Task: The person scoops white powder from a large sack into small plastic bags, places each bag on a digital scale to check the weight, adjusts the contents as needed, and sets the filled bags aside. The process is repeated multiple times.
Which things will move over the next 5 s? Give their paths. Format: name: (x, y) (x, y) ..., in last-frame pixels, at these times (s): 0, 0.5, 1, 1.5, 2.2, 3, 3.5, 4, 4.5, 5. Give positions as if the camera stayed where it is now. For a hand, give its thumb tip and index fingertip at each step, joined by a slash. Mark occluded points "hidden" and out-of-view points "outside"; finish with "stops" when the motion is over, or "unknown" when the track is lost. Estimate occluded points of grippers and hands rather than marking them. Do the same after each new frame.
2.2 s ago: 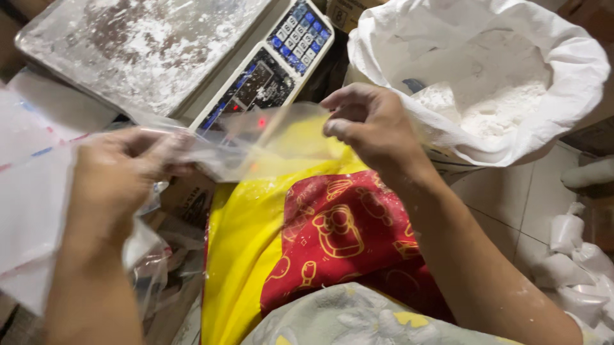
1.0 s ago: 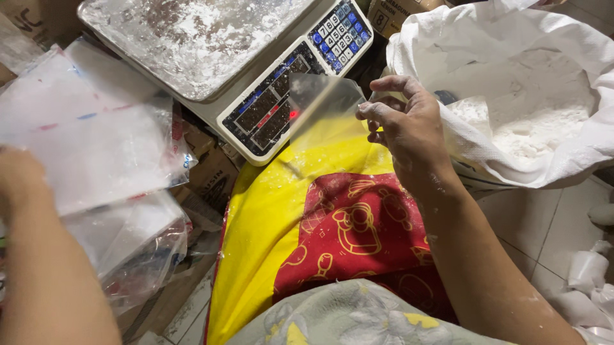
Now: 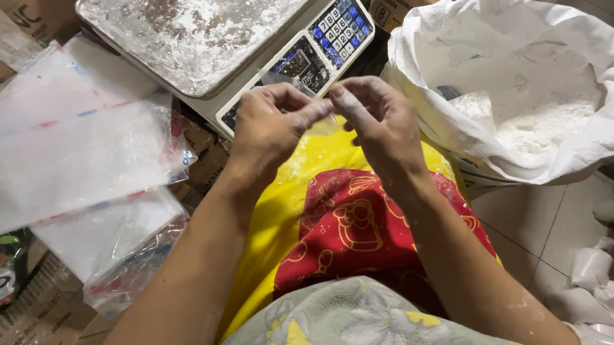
small clear plastic bag: (309, 110) (320, 106) (347, 103) (367, 86) (358, 116) (356, 115) (339, 119) (386, 137) (348, 141) (357, 112)
powder-coated clear plastic cup: (473, 109) (473, 109) (473, 109) (473, 109) hidden hidden (449, 130) (476, 103) (439, 117) (439, 111)
left hand: (326, 109)/(317, 116) (309, 119)/(309, 123) (315, 93)/(317, 97) (347, 78)/(355, 67) (445, 124)/(438, 114) (449, 151)/(445, 155) (438, 101)/(389, 89) (422, 75)/(407, 84) (402, 116)/(379, 91) (350, 88)/(350, 89)
right hand: (331, 95)/(332, 91) (348, 110)/(338, 117) (395, 96)/(377, 96) (383, 110)/(375, 92) (425, 104)/(454, 81) (428, 115)/(462, 60) (437, 123)/(454, 124) (469, 82)/(468, 90) (428, 104)/(442, 107) (454, 110)/(448, 116)

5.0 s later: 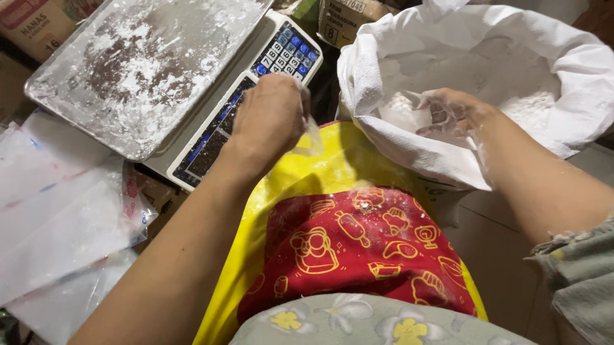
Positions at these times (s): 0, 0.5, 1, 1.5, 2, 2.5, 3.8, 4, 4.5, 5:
small clear plastic bag: (309, 137) (311, 110) (353, 96) (408, 96) (437, 110) (446, 117) (436, 108) (426, 109) (404, 100) (404, 97)
powder-coated clear plastic cup: (408, 110) (419, 84) (487, 36) (538, 24) (531, 29) (518, 57) (524, 24) (553, 19) hidden hidden
left hand: (296, 115)/(297, 115) (307, 73)/(317, 74) (383, 45)/(385, 47) (451, 45)/(458, 51) (459, 65)/(470, 62) (454, 86)/(465, 80) (439, 84)/(450, 51) (427, 84)/(433, 48) (416, 62)/(424, 38) (393, 83)/(389, 85)
right hand: (422, 107)/(419, 113) (460, 89)/(459, 91) (540, 45)/(538, 46) outside (495, 23)/outside (484, 44)/(522, 0) (498, 25)/outside (530, 2)/outside (440, 62)/(434, 72) (448, 56)/(436, 41)

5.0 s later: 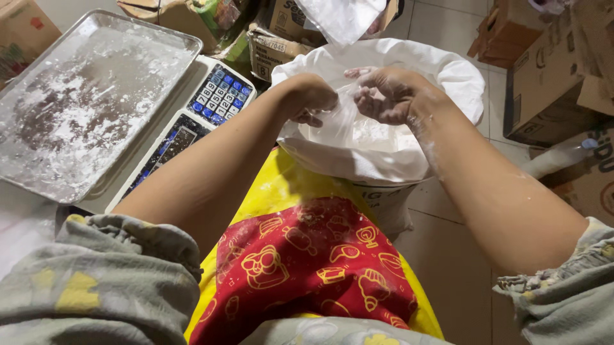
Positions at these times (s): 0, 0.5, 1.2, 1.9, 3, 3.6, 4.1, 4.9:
small clear plastic bag: (334, 123) (343, 97) (167, 1) (70, 66) (78, 72) stops
blue plastic spoon: hidden hidden hidden hidden hidden hidden (370, 132) (363, 95)
left hand: (323, 112)/(320, 114) (312, 56)/(309, 56) outside outside (176, 97)/(190, 112) (342, 109)/(343, 102) (345, 130)/(349, 118) (340, 103)/(331, 67)
right hand: (360, 86)/(349, 74) (379, 44)/(371, 29) outside outside (188, 75)/(210, 110) (368, 119)/(375, 123) (383, 141)/(376, 130) (390, 115)/(388, 102)

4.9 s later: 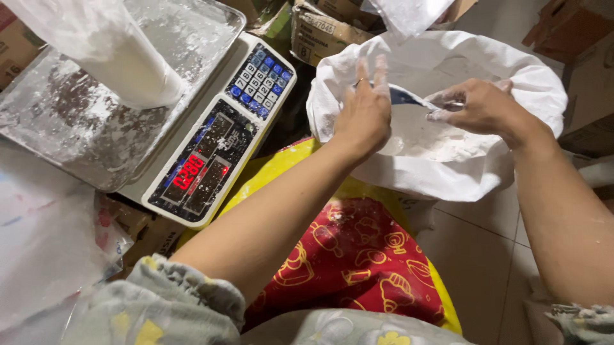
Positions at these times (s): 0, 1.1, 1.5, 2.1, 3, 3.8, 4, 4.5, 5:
small clear plastic bag: (115, 56) (115, 56) (115, 56) (115, 56) (115, 56) (115, 56) (115, 56) (112, 34) (127, 22)
blue plastic spoon: (408, 98) (404, 116) (410, 94) (412, 86) (412, 100) (245, 24) outside outside (77, 20)
left hand: (383, 104)/(379, 64) (387, 85)/(381, 93) (367, 84)/(368, 88) (372, 102)/(374, 82) (387, 99)/(387, 77) (191, 73)/(183, 55) (151, 69)/(127, 45) (159, 68)/(34, 38) (149, 64)/(119, 60)
right hand: (433, 120)/(433, 105) (439, 121)/(438, 113) (431, 123)/(429, 116) (442, 124)/(438, 118) (443, 102)/(444, 129) (314, 25)/(327, 69) outside/(295, 11) outside outside

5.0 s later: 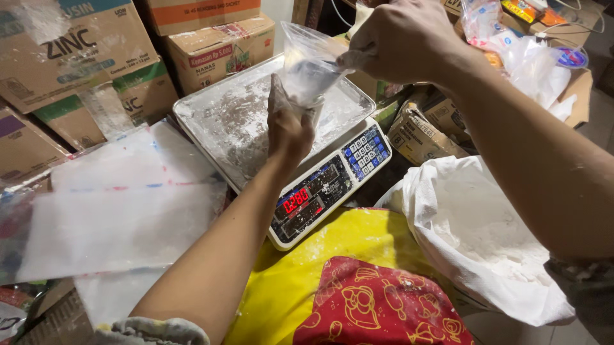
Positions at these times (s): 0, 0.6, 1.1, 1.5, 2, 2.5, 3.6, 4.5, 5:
blue plastic spoon: (315, 75) (339, 50) (351, 37) (355, 38) (369, 56) (429, 91) (477, 241) stops
left hand: (310, 107)/(286, 96) (299, 109)/(268, 77) (300, 119)/(263, 85) (299, 125)/(268, 96) (289, 140)/(251, 110) (365, 158)/(349, 131) (399, 172)/(392, 154) (377, 164)/(374, 144) (327, 114)/(326, 100)
right hand: (350, 62)/(368, 60) (401, 39)/(399, 56) (421, 34)/(419, 56) (427, 35)/(419, 52) (444, 59)/(433, 76) (516, 104)/(505, 121) (520, 227)/(511, 208) (524, 175)/(519, 181) (393, 81)/(386, 77)

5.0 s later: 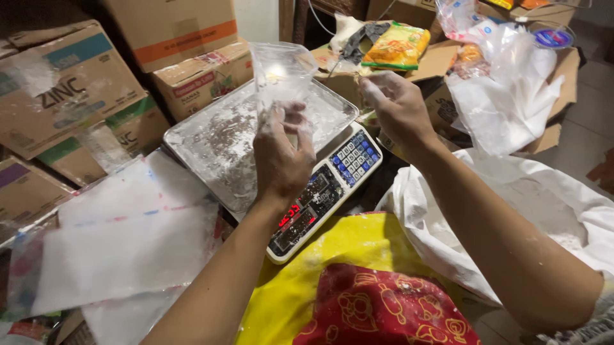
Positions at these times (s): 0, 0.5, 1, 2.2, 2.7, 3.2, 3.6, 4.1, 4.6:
small clear plastic bag: (281, 91) (293, 103) (281, 107) (287, 122) (296, 148) (279, 244) (352, 306) (312, 243) (345, 200)
left hand: (301, 122)/(300, 109) (276, 66)/(265, 73) (243, 45)/(238, 46) (288, 91)/(297, 98) (301, 110)/(314, 91) (320, 200)/(315, 208) (322, 257)/(305, 280) (364, 198)/(362, 207) (381, 153)/(387, 162)
right hand: (365, 83)/(361, 80) (314, 70)/(311, 61) (334, 13)/(323, 15) (282, 79)/(277, 72) (308, 70)/(296, 74) (393, 129)/(402, 161) (496, 172)/(470, 180) (392, 211)/(385, 159) (425, 154)/(412, 166)

